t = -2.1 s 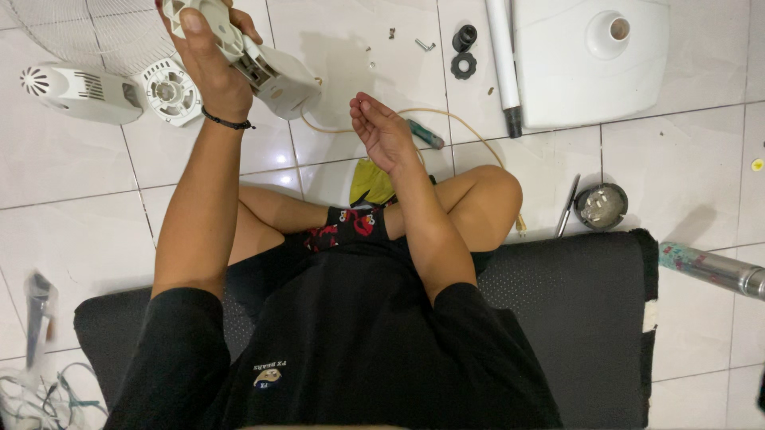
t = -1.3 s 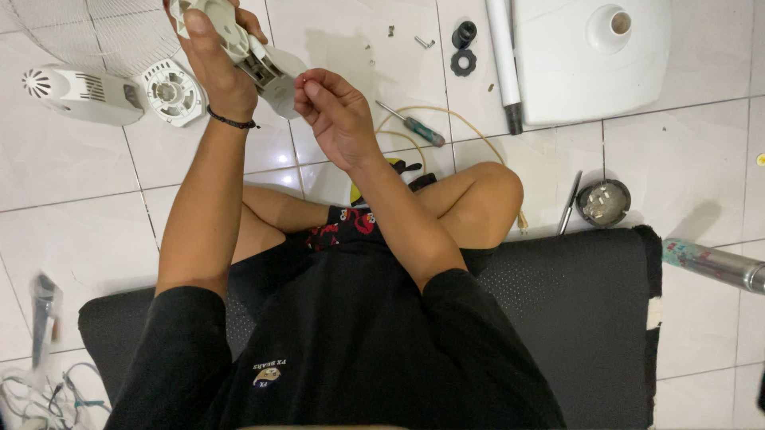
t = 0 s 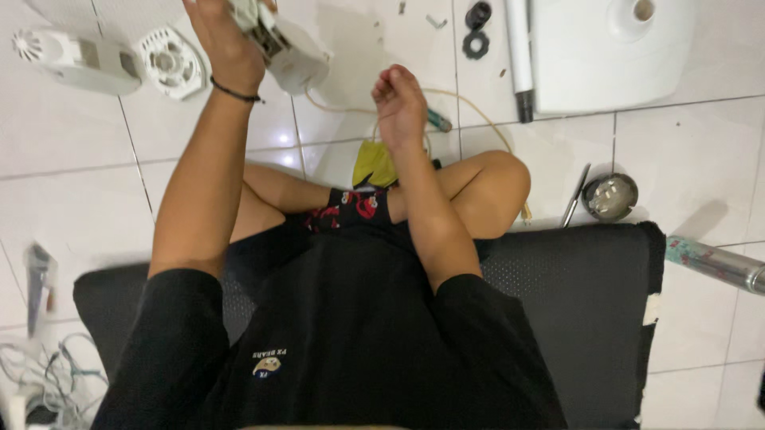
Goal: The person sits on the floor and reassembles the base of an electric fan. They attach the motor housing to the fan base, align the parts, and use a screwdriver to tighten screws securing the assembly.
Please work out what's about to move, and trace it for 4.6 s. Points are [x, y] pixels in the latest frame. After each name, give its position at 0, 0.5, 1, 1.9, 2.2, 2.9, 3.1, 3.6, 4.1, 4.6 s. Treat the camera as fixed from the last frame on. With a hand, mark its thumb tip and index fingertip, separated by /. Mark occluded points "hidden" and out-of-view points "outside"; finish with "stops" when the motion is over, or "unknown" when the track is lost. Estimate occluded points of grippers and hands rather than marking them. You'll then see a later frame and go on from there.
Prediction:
white fan control column with button panel: [287, 49] [287, 39] [153, 86] [185, 56] [187, 63] [234, 94] [238, 88] [233, 90] [166, 94] [166, 94]
grey fan motor with white neck bracket: outside outside outside outside outside outside [368, 7] [354, 19] [357, 19] outside
right hand: [395, 75]/[391, 71] [424, 56]/[412, 33] outside outside outside [382, 28]/[386, 22] [391, 43]/[394, 36] [375, 53]/[384, 45] [372, 54]/[393, 46] [275, 35]/[275, 4]

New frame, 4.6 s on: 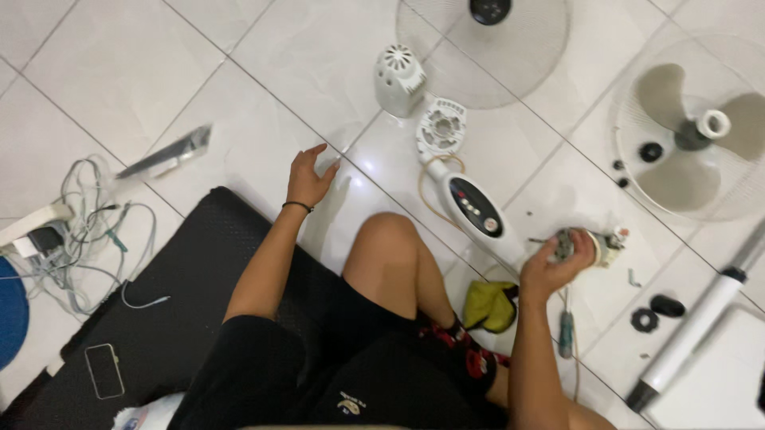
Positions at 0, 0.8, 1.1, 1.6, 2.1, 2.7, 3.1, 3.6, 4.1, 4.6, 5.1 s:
white fan control column with button panel: [478, 213] [478, 213] [478, 213] [478, 213] [478, 213] [478, 213] [478, 213] [503, 239] [520, 250] [553, 271] [567, 284]
grey fan motor with white neck bracket: [581, 247] [581, 247] [581, 247] [581, 247] [581, 247] [581, 247] [581, 247] [581, 247] [596, 262] [623, 282] [562, 268]
left hand: [336, 165]/[324, 146] [312, 130]/[286, 111] [310, 136]/[289, 120] [320, 152]/[296, 130] [337, 201]/[313, 186] [484, 286]/[500, 257] [485, 283]/[519, 256] [489, 278]/[514, 267] [496, 285]/[520, 276] [511, 294]/[540, 280] [516, 303]/[544, 290]
right hand: [551, 240]/[575, 233] [336, 22]/outside [335, 13]/outside [344, 94]/[340, 90] [537, 321]/[547, 321] [598, 342]/[608, 339] [572, 313]/[578, 313] [553, 309]/[556, 301] [558, 308]/[561, 302] [527, 297]/[524, 286] [549, 274]/[499, 267]

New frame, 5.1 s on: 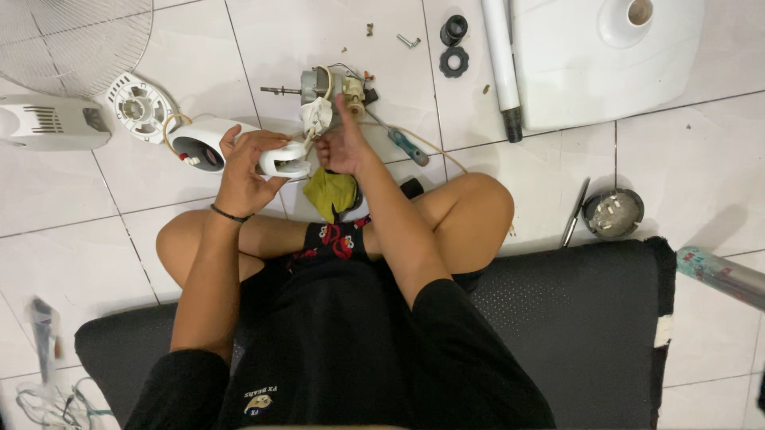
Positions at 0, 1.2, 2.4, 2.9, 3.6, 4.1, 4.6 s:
white fan control column with button panel: [233, 148] [212, 236] [189, 248] [173, 259] [219, 228] [178, 256] [186, 256]
grey fan motor with white neck bracket: [327, 88] [115, 99] [69, 79] [111, 44] [51, 85] [50, 83] [14, 110]
left hand: [292, 174]/[284, 147] [273, 215]/[290, 170] [222, 215]/[238, 165] [173, 148]/[255, 121] [162, 121]/[218, 88] [213, 144]/[241, 104] [207, 152]/[227, 106]
right hand: [341, 97]/[308, 137] [262, 159]/[226, 126] [215, 115]/[183, 95] [223, 79]/[197, 85] [207, 106]/[180, 97] [204, 100]/[179, 92] [290, 66]/[261, 77]

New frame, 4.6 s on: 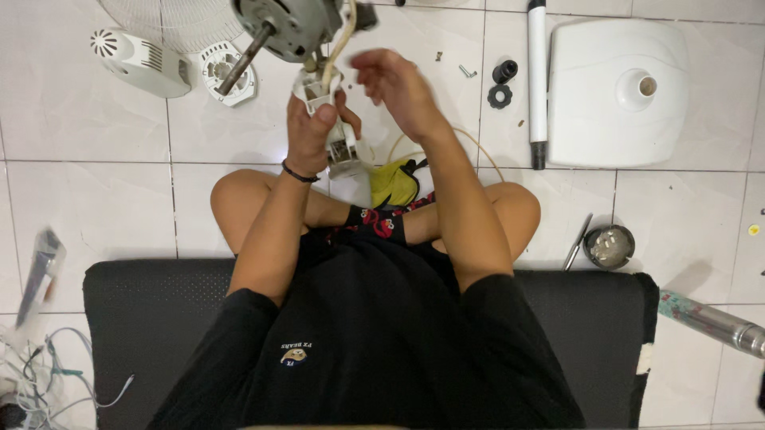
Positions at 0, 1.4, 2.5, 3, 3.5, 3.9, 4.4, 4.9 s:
white fan control column with button panel: [347, 167] [347, 152] [354, 122] [365, 107] [367, 108] [369, 105] [357, 119] [337, 138]
grey fan motor with white neck bracket: [290, 21] [261, 44] outside outside outside outside outside [267, 1]
left hand: [328, 112]/[338, 84] [305, 106]/[315, 73] [312, 94]/[320, 67] [322, 90]/[329, 66] [326, 91]/[331, 63] [328, 88]/[332, 62] [320, 81]/[331, 55] [313, 79]/[323, 54]
right hand: [391, 64]/[362, 70] [433, 125]/[432, 110] [446, 97]/[443, 90] [471, 89]/[470, 84] [453, 103]/[454, 100] [451, 102]/[452, 100] [390, 121]/[393, 119] [350, 135]/[341, 116]

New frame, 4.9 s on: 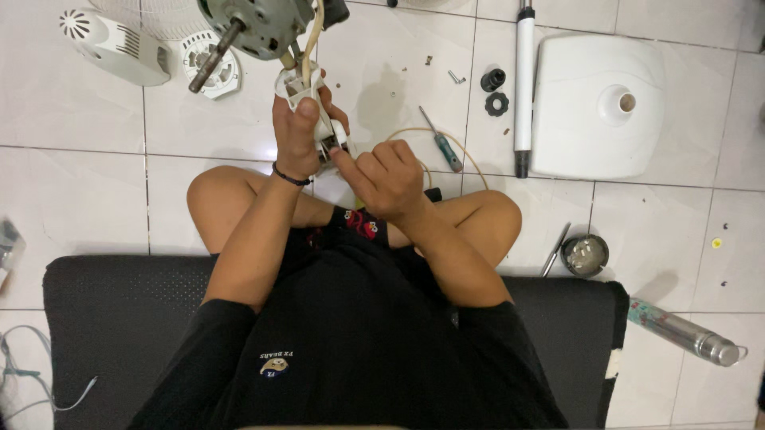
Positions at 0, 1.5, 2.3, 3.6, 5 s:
grey fan motor with white neck bracket: [261, 19] [209, 61] [221, 56] [259, 84] [247, 121]
left hand: [308, 103]/[320, 73] [257, 152]/[300, 117] [264, 158]/[305, 120] [316, 177]/[299, 112] [326, 167]/[331, 124]
right hand: [345, 161]/[336, 143] [332, 191]/[328, 176] [336, 200]/[327, 177] [310, 198]/[317, 129] [305, 181]/[320, 129]

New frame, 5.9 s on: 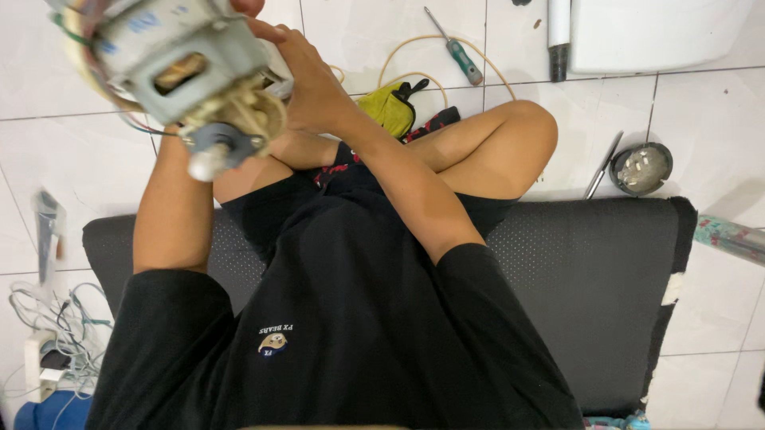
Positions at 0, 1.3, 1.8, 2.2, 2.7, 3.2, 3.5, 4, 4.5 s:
white fan control column with button panel: [287, 81] [291, 92] [281, 89] [283, 93] [285, 99] [266, 99] [212, 98] [215, 95] [222, 95]
grey fan motor with white neck bracket: [173, 66] [115, 67] [95, 56] [113, 58] [90, 59] [61, 55] outside outside outside
left hand: [254, 69]/[241, 14] [236, 67]/[224, 3] [204, 55]/outside [200, 61]/outside [227, 99]/[201, 22] [174, 91]/[173, 24] [25, 49]/outside [37, 29]/outside [59, 43]/outside
right hand: [250, 111]/[258, 29] [232, 116]/[243, 39] [216, 116]/[223, 45] [216, 111]/[229, 49] [241, 126]/[240, 51] [230, 124]/[248, 55] [224, 134]/[222, 65] [224, 132]/[219, 57] [226, 131]/[229, 58]

